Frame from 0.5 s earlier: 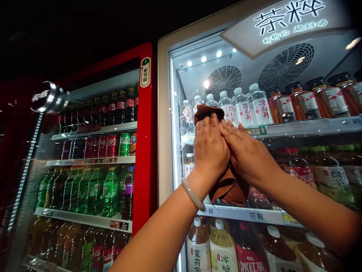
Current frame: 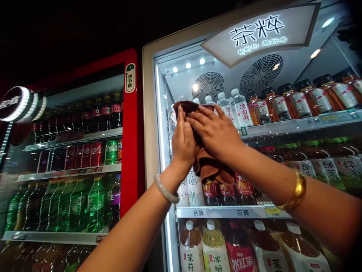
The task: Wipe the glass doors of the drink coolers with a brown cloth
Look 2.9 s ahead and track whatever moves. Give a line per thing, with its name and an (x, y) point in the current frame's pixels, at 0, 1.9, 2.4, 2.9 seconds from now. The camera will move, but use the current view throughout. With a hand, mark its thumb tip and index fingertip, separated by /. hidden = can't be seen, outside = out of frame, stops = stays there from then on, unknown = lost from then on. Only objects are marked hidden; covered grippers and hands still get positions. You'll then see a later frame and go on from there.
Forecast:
brown cloth: (206, 145) hidden hidden (230, 148)

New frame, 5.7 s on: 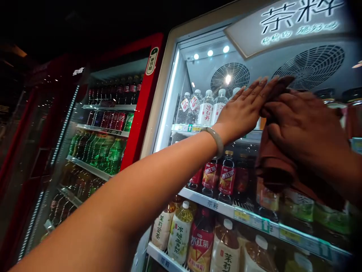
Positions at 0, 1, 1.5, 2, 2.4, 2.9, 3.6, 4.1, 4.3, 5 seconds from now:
brown cloth: (286, 144) outside outside outside outside outside outside outside outside outside
left hand: (255, 104)/(273, 81) (308, 110)/(312, 84) (331, 120)/(335, 90) (341, 122)/(339, 93) (343, 123)/(339, 93) outside outside outside outside outside
right hand: (268, 114)/(263, 100) (351, 105)/(350, 85) outside/(361, 99) outside outside outside outside outside outside outside

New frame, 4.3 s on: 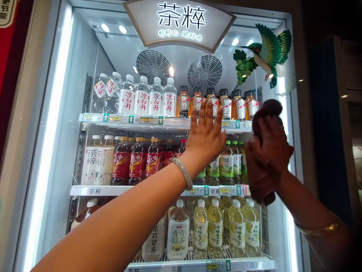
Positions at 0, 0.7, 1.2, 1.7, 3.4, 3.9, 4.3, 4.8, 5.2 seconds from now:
brown cloth: (265, 151) (258, 146) (273, 177) (277, 198) hidden hidden hidden (157, 203) (150, 202)
left hand: (222, 132)/(221, 107) (226, 141)/(226, 117) (244, 170)/(245, 146) (245, 178)/(251, 154) (212, 188)/(209, 162) (191, 189)/(189, 164) (162, 185)/(164, 161) (139, 185)/(139, 163) (126, 190)/(122, 167)
right hand: (250, 132)/(255, 115) (251, 133)/(253, 117) (261, 164)/(258, 148) (266, 175)/(268, 156) unknown

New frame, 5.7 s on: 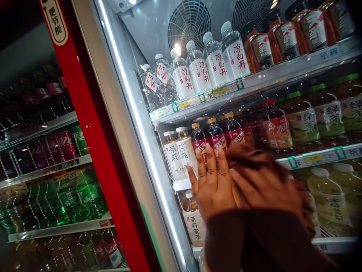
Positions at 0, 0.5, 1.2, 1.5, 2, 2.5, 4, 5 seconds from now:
brown cloth: (263, 189) (239, 211) (231, 228) (214, 226) (228, 239) (276, 244) outside outside
right hand: (250, 182)/(240, 160) (221, 196)/(211, 178) (212, 218)/(197, 204) (201, 218)/(187, 206) (219, 239)/(203, 228) (258, 243)/(241, 232) (355, 210)/outside outside

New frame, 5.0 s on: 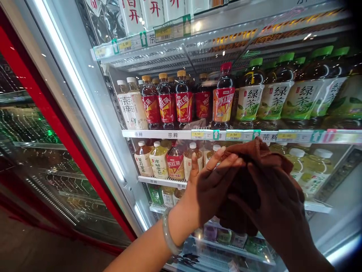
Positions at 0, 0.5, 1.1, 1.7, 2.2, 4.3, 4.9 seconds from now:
brown cloth: (253, 181) (286, 240) (261, 186) (286, 179) (294, 185) outside outside
left hand: (226, 183)/(239, 163) (255, 210)/(265, 193) (247, 179)/(253, 165) (285, 199)/(259, 148) (288, 202)/(263, 156) (334, 224)/(349, 197) (316, 223)/(336, 200)
right hand: (234, 190)/(254, 166) (295, 234)/(283, 206) (255, 193)/(262, 179) (265, 181)/(262, 159) (270, 194)/(266, 165) (342, 210)/(347, 194) (351, 215)/outside

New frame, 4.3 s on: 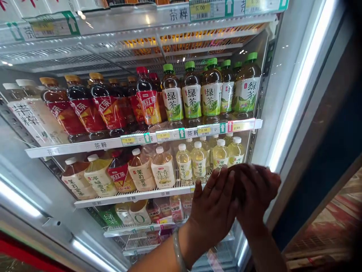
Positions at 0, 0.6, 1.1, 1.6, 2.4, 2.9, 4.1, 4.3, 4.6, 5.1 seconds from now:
brown cloth: (249, 184) (262, 187) (243, 201) (224, 204) (193, 209) (163, 218) (80, 219) (63, 241) (59, 228) (51, 239)
left hand: (232, 200)/(233, 176) (224, 204)/(228, 181) (208, 207)/(211, 185) (190, 211)/(190, 191) (158, 217)/(154, 197) (125, 224)/(120, 205) (52, 237)/(32, 221) (49, 244)/(35, 225) (45, 248)/(26, 232) (43, 252)/(21, 237)
right hand: (240, 186)/(241, 173) (246, 188)/(258, 176) (229, 199)/(239, 187) unknown

